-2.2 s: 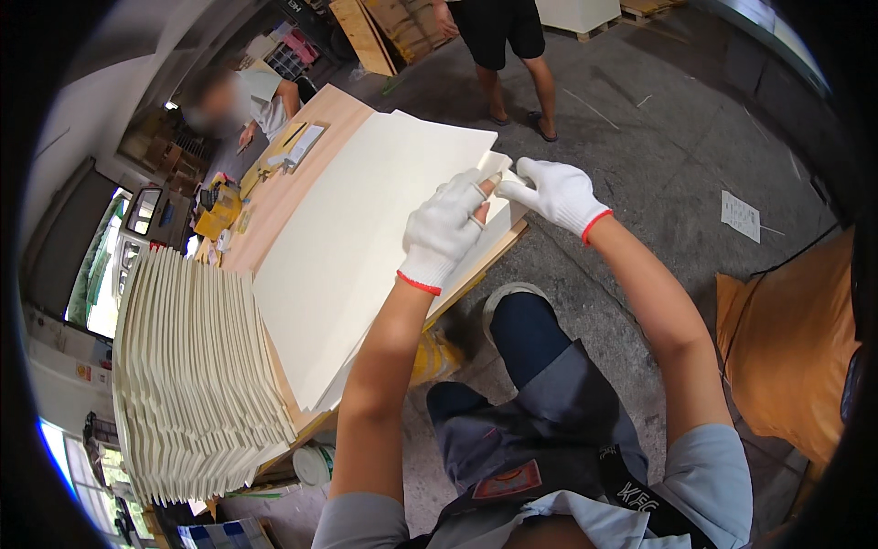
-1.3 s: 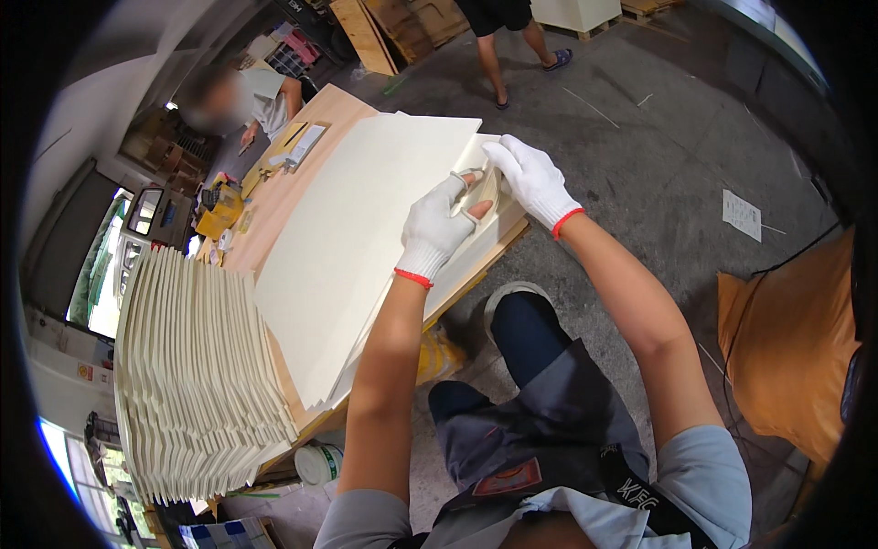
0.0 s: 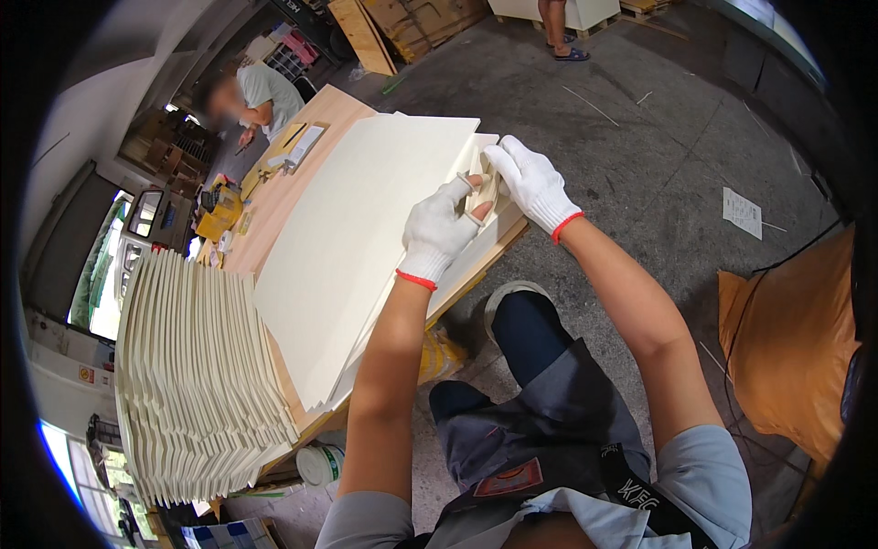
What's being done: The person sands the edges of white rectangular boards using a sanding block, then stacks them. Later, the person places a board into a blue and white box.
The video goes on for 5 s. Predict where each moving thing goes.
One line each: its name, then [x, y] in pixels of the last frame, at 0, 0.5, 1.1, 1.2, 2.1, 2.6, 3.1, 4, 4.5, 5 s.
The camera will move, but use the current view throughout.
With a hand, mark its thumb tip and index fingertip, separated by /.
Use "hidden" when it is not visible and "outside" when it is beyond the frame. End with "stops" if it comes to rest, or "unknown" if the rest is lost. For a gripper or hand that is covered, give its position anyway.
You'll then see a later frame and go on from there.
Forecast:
bunch of white sheets: [354, 233] [352, 234] [343, 247] [342, 252] [331, 362] [63, 402] [109, 391] hidden hidden hidden
left hand: [481, 202]/[475, 179] [472, 197]/[475, 177] [469, 207]/[462, 176] [446, 245]/[429, 222] [311, 445]/[305, 428] [92, 466]/[90, 454] [121, 438]/[114, 432] [457, 205]/[459, 187] [476, 205]/[467, 182] [465, 197]/[461, 175]
right hand: [491, 151]/[495, 155] [491, 150]/[495, 156] [481, 157]/[476, 160] [441, 194]/[432, 202] [529, 314]/[503, 297] [89, 407]/[92, 396] [110, 362]/[118, 365] [493, 187]/[522, 168] [483, 147]/[494, 166] [485, 152]/[494, 164]

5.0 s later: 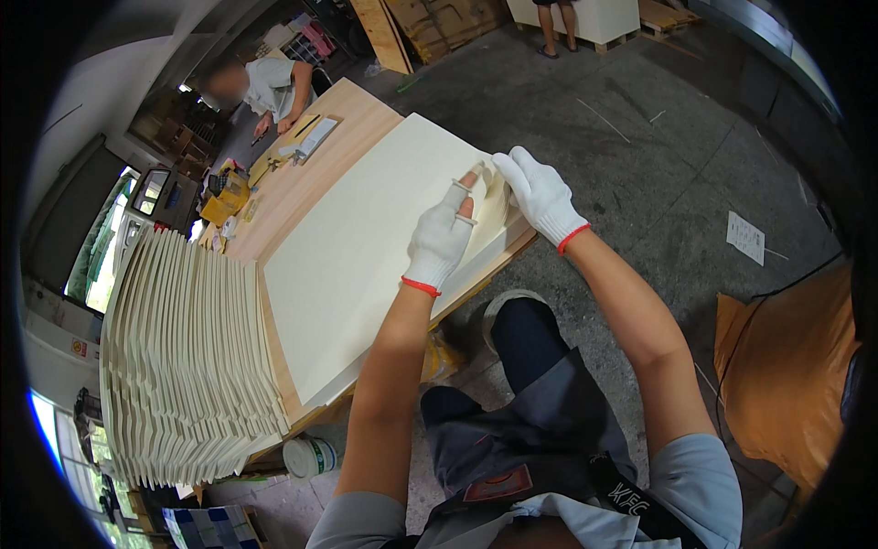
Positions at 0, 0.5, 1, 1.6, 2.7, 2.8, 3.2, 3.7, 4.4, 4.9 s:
left hand: [478, 203]/[476, 181] [489, 212]/[480, 186] [495, 215]/[484, 190] [493, 217]/[488, 192] [489, 201]/[481, 179] [489, 208]/[481, 186] [489, 209]/[480, 186] [498, 216]/[486, 191] [501, 217]/[490, 189] [491, 213]/[490, 195]

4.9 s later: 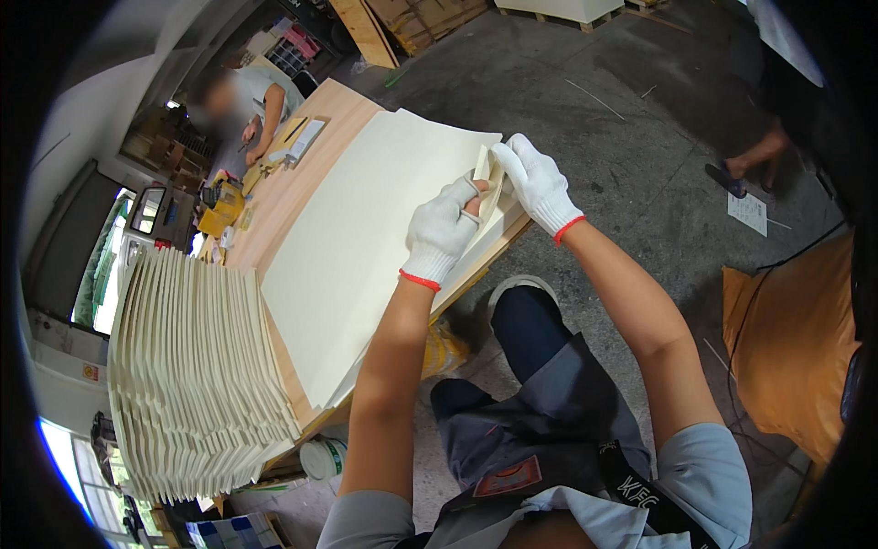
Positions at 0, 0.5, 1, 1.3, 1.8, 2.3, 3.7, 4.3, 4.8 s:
bunch of white sheets: [364, 236] [361, 237] [361, 236] [360, 233] [358, 234] [359, 234] [362, 232] [350, 253] [384, 293]
left hand: [483, 201]/[481, 182] [488, 213]/[490, 182] [476, 196]/[467, 178] [480, 189]/[471, 170] [490, 203]/[473, 180] [489, 203]/[479, 180] [486, 205]/[484, 183] [451, 272]/[448, 258] [346, 399]/[374, 366]
right hand: [499, 149]/[506, 158] [506, 151]/[512, 153] [505, 188]/[527, 172] [492, 153]/[499, 160] [498, 149]/[497, 155] [498, 153]/[500, 156] [501, 152]/[507, 163] [444, 206]/[435, 215] [479, 259]/[470, 254]

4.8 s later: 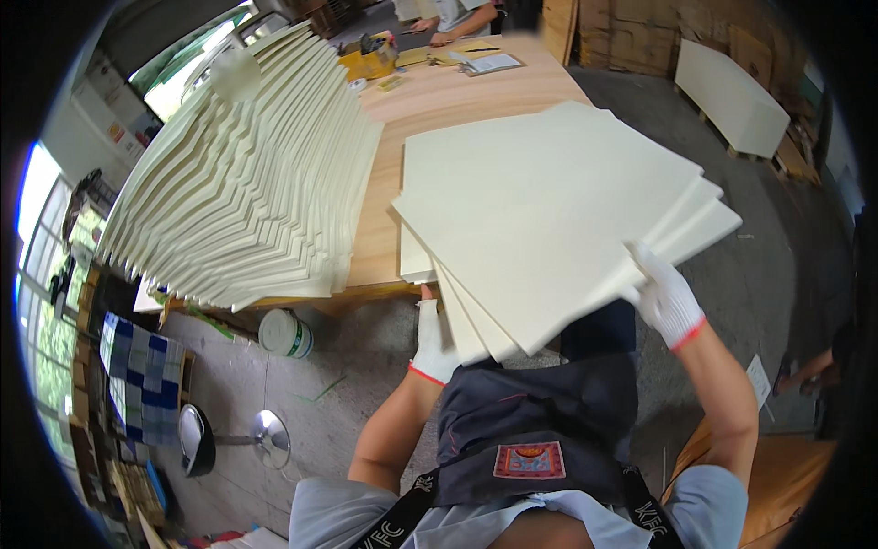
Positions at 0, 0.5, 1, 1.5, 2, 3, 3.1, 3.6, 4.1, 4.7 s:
bunch of white sheets: [542, 220] [463, 194] [139, 56] [176, 90] hidden hidden hidden hidden hidden hidden
left hand: [426, 284]/[475, 273] [404, 298]/[395, 274] [106, 135]/[111, 129] [132, 168]/[125, 161] [557, 216]/[569, 192] [637, 220]/[636, 201] [638, 221]/[634, 200] [634, 209]/[638, 190] [640, 220]/[639, 200] [642, 220]/[640, 203]
right hand: [641, 246]/[624, 240] [640, 287]/[619, 260] [169, 71]/[180, 75] [218, 74]/[212, 91] [689, 203]/[684, 213] [673, 189]/[662, 207] stops

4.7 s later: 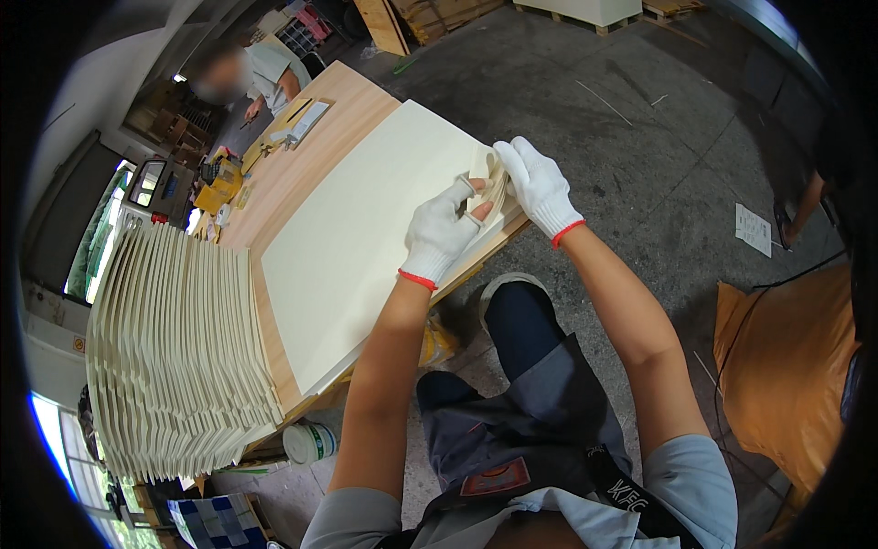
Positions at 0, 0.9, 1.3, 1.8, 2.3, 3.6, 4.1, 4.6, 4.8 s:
right hand: [499, 155]/[508, 164] [504, 149]/[511, 165] [519, 165]/[539, 173] [493, 166]/[509, 163] [508, 152]/[508, 163] [505, 152]/[511, 166] [504, 173]/[510, 168] [510, 160]/[515, 177] [511, 159]/[516, 178]

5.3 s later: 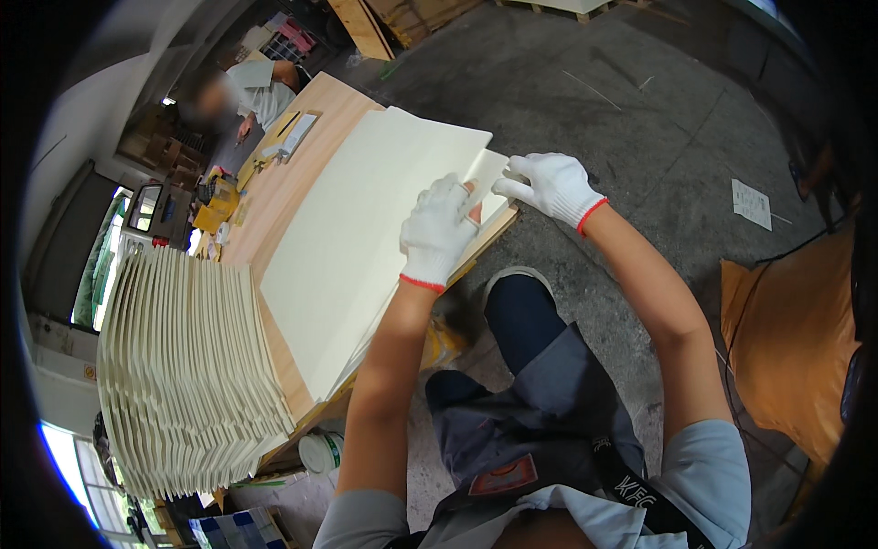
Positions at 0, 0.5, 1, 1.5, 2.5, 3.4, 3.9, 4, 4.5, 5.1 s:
bunch of white sheets: [357, 231] [356, 231] [355, 231] [356, 232] [355, 233] [357, 233] [353, 231] [353, 232] [351, 251] [389, 314]
left hand: [473, 212]/[467, 183] [475, 200]/[466, 181] [480, 203]/[466, 176] [483, 207]/[476, 184] [477, 204]/[473, 185] [487, 211]/[488, 189] [485, 209]/[487, 184] [483, 206]/[486, 182] [395, 361]/[395, 349] [359, 388]/[362, 369]
right hand: [502, 186]/[523, 178] [486, 152]/[494, 165] [490, 155]/[497, 168] [491, 159]/[498, 164] [493, 156]/[500, 166] [503, 166]/[513, 175] [509, 165]/[521, 161] [515, 149]/[511, 147] [382, 283]/[379, 275] [533, 313]/[520, 296]

